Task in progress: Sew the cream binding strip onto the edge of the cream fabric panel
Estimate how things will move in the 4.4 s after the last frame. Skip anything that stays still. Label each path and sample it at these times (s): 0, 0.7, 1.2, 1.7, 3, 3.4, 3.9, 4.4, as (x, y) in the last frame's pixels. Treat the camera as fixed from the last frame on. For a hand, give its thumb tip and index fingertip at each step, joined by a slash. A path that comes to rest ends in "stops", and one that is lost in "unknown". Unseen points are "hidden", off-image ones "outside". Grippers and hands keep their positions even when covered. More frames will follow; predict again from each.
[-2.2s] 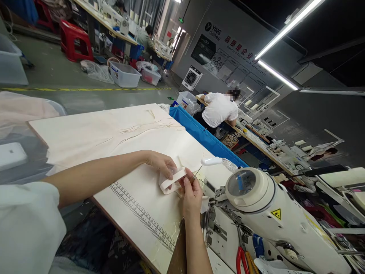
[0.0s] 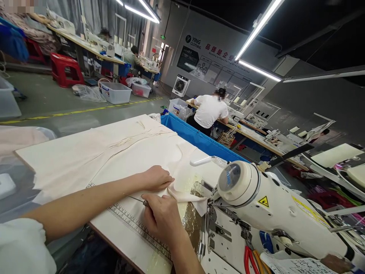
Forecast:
cream fabric panel with binding strip: (180, 183) (178, 172) (176, 180) (175, 182) (172, 183) (172, 183) (173, 182) (177, 185)
wooden-handled awl: (144, 202) (177, 187) (189, 184) (191, 183) (188, 182) (188, 182) (190, 183) (204, 236)
left hand: (170, 183)/(166, 187) (179, 166)/(175, 168) (175, 186)/(172, 191) (176, 181)/(171, 184) (177, 184)/(171, 188) (173, 188)/(173, 190) (172, 185)/(177, 182) (168, 189)/(184, 177)
right hand: (150, 206)/(140, 200) (174, 186)/(168, 183) (184, 177)/(186, 170) (182, 178)/(182, 176) (179, 179)/(180, 177) (179, 179)/(180, 177) (182, 180)/(182, 177) (200, 237)/(201, 220)

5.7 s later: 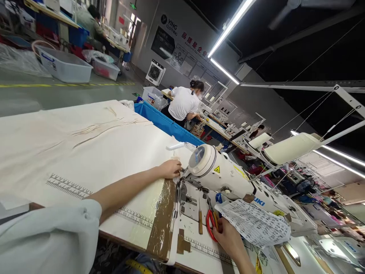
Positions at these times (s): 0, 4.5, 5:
cream fabric panel with binding strip: (176, 161) (147, 208) (146, 184)
red-handled scissors: (211, 218) (224, 246) (224, 246)
left hand: (180, 175)/(181, 172) (153, 200)/(160, 187) (125, 234)/(144, 219)

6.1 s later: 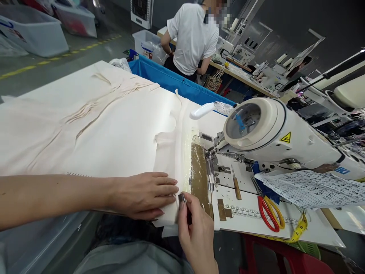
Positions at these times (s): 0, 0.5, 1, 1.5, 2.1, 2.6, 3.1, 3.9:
cream fabric panel with binding strip: (171, 161) (171, 160) (171, 156) (172, 156) (171, 156) (172, 156) (172, 153) (172, 156)
small dark metal tool: (182, 199) (180, 199) (184, 193) (183, 188) (189, 206) (184, 196) (186, 202) (183, 195)
left hand: (164, 213)/(176, 203) (165, 211)/(176, 204) (168, 197)/(177, 184) (165, 202)/(177, 191) (166, 203)/(177, 192) (165, 206)/(179, 197) (168, 200)/(180, 190) (166, 206)/(179, 196)
right hand: (185, 204)/(180, 195) (183, 207)/(177, 200) (187, 200)/(180, 195) (186, 192)/(181, 186) (194, 211)/(187, 207) (188, 201)/(182, 194) (191, 208)/(183, 203) (188, 203)/(181, 199)

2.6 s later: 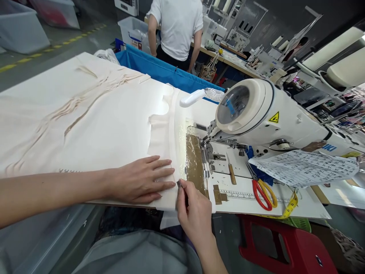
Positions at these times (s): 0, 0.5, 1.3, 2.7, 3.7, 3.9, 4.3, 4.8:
small dark metal tool: (180, 184) (182, 189) (178, 183) (187, 191) (182, 184) (184, 183) (181, 183) (187, 189)
left hand: (161, 195)/(175, 185) (163, 188)/(175, 179) (162, 194)/(174, 184) (162, 195)/(177, 187) (165, 187)/(177, 179) (165, 195)/(178, 185) (164, 195)/(177, 187) (160, 197)/(178, 190)
right hand: (183, 188)/(177, 182) (187, 194)/(179, 191) (183, 190)/(177, 187) (191, 196)/(185, 194) (185, 188)/(179, 187) (189, 187)/(182, 184) (185, 189)/(179, 186) (191, 196)/(186, 190)

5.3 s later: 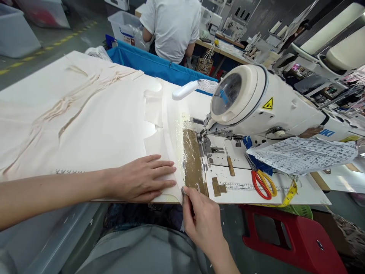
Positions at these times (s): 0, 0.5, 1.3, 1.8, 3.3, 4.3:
cream fabric panel with binding strip: (160, 142) (158, 134) (159, 137) (160, 137) (170, 147) (171, 149)
small dark metal tool: (184, 191) (180, 173) (185, 185) (184, 183) (183, 176) (193, 192)
left hand: (161, 193)/(177, 185) (160, 171)/(173, 165) (163, 182)/(175, 175) (162, 188)/(178, 180) (173, 196)/(182, 181) (172, 201)/(185, 187)
right hand: (189, 199)/(181, 194) (183, 176)/(177, 175) (189, 186)/(183, 188) (189, 186)/(182, 185) (188, 179)/(182, 177) (199, 199)/(191, 197)

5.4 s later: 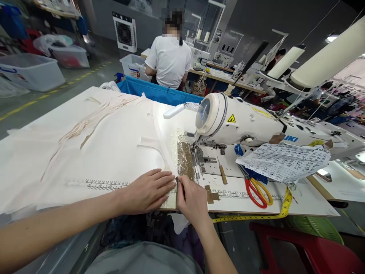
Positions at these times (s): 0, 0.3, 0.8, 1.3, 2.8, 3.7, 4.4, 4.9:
small dark metal tool: (178, 180) (185, 191) (183, 189) (185, 192) (181, 185) (183, 188) (187, 201) (181, 189)
right hand: (181, 182)/(176, 183) (190, 191)/(185, 194) (187, 192)/(181, 192) (189, 195)/(184, 197) (185, 188)/(179, 187) (187, 190)/(181, 188) (191, 203)/(185, 204) (186, 192)/(181, 190)

